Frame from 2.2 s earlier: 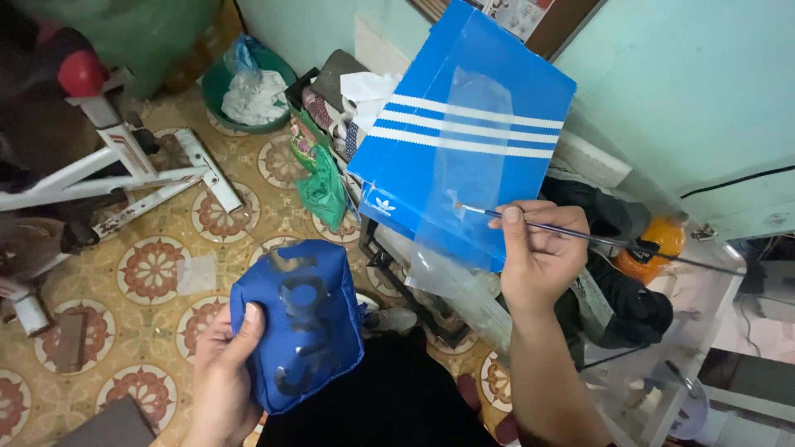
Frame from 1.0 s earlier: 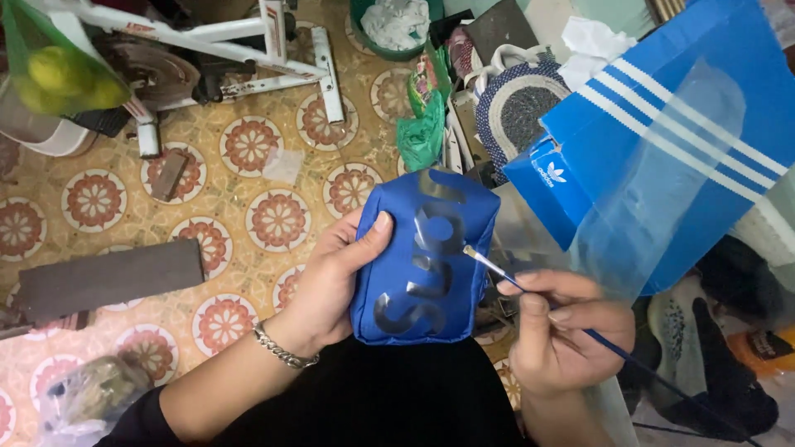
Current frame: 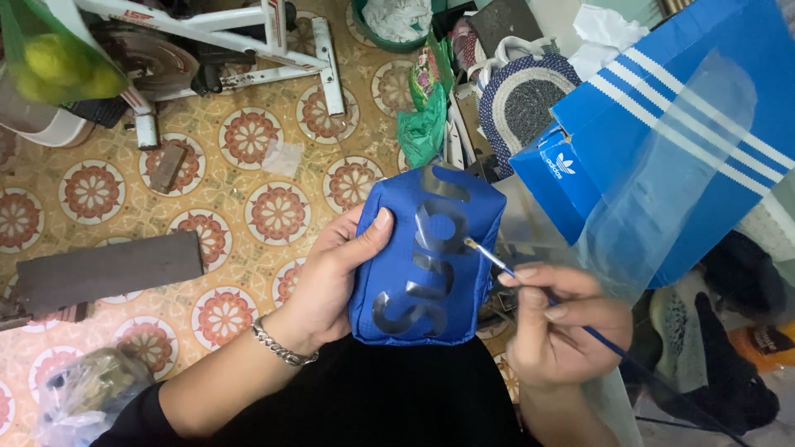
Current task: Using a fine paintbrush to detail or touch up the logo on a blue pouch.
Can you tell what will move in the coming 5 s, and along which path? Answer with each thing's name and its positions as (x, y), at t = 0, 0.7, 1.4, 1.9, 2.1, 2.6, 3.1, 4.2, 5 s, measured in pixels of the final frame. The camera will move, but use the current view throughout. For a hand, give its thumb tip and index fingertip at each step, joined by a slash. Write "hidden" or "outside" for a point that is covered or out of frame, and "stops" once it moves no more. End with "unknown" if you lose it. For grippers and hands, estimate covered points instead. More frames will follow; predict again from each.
blue pouch with dark logo: (426, 257) (427, 260) (426, 259) (409, 266) (402, 263) (419, 266) (418, 267) (449, 266) (449, 264)
thin blue paintbrush: (601, 338) (602, 336) (590, 348) (613, 371) (721, 373) outside outside (608, 297) (602, 309)
left hand: (389, 216)/(414, 217) (389, 218)/(415, 216) (387, 219)/(413, 220) (375, 221)/(400, 223) (364, 217)/(391, 220) (390, 212)/(413, 215) (390, 217)/(411, 217) (428, 228)/(447, 217) (427, 226)/(445, 215)
right hand: (532, 287)/(558, 311) (533, 281)/(560, 303) (525, 294)/(552, 315) (526, 302)/(558, 329) (643, 287)/(651, 318) (751, 233)/(733, 235) (731, 227)/(743, 236) (538, 265)/(563, 268) (529, 269)/(558, 281)

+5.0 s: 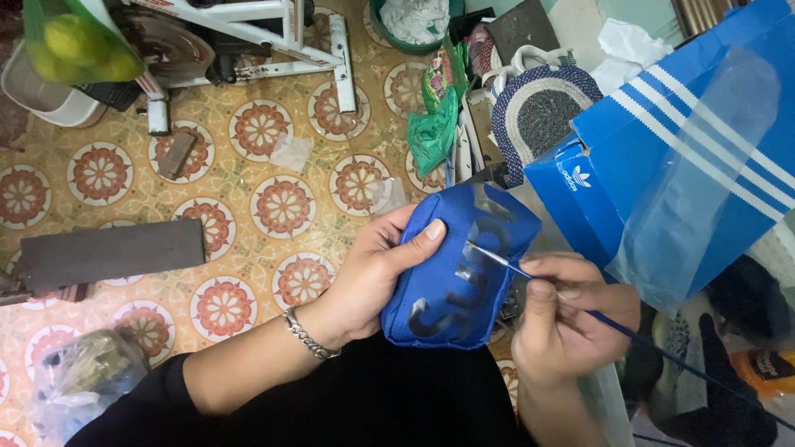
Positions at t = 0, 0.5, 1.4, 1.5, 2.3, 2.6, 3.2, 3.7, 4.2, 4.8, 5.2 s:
blue pouch with dark logo: (458, 268) (457, 269) (433, 249) (430, 249) (426, 250) (415, 233) (402, 212) (391, 200) (389, 199) (391, 205) (409, 226)
thin blue paintbrush: (611, 324) (607, 337) (506, 267) (503, 270) (517, 290) (602, 306) (608, 295) (600, 287) (510, 310) (585, 311) (611, 291)
left hand: (440, 229)/(457, 220) (439, 229)/(456, 220) (426, 207)/(431, 199) (422, 208)/(426, 197) (413, 205)/(424, 201) (380, 194)/(402, 194) (347, 172)/(386, 176) (326, 161)/(375, 161) (329, 161)/(375, 164) (328, 179)/(366, 166) (347, 202)/(375, 177)
right hand: (539, 279)/(567, 293) (540, 290)/(571, 306) (498, 244)/(448, 231) (499, 246)/(443, 233) (522, 245)/(487, 241) (645, 332)/(593, 243) (621, 288)/(617, 278) (581, 272)/(599, 270) (500, 273)/(489, 243) (627, 386)/(591, 312) (560, 264)/(588, 271)

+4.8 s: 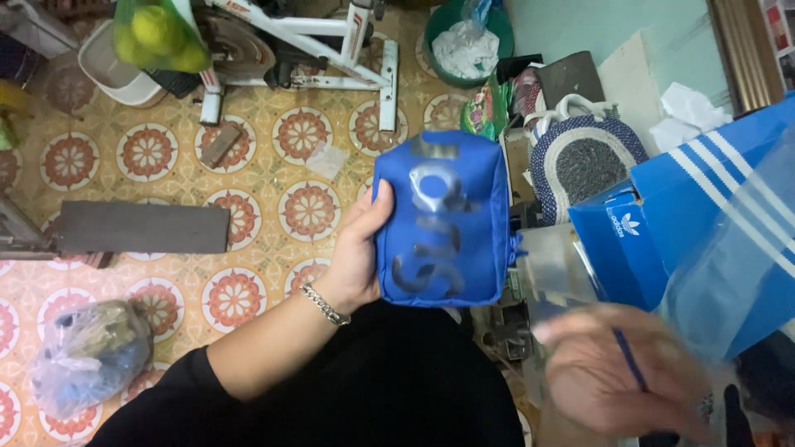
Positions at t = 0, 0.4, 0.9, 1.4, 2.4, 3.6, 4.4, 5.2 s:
blue pouch with dark logo: (441, 220) (456, 242) (455, 250) (457, 251) (446, 197) (453, 202) (466, 209) (552, 294)
thin blue paintbrush: (625, 350) (650, 336) (621, 335) (610, 349) (638, 353) (563, 214) (546, 220) (703, 367)
left hand: (388, 185)/(422, 180) (404, 209)/(429, 191) (408, 218)/(434, 201) (411, 219)/(435, 201) (436, 250)/(458, 254) (404, 174)/(416, 176) (414, 198)/(424, 178) (462, 265)/(491, 229)
right hand: (663, 431)/(632, 352) (599, 302)/(628, 314) (575, 295)/(597, 315) (564, 304)/(586, 327) (654, 337)/(664, 337) (510, 227)/(527, 219) (535, 226)/(532, 198) (656, 381)/(685, 327)

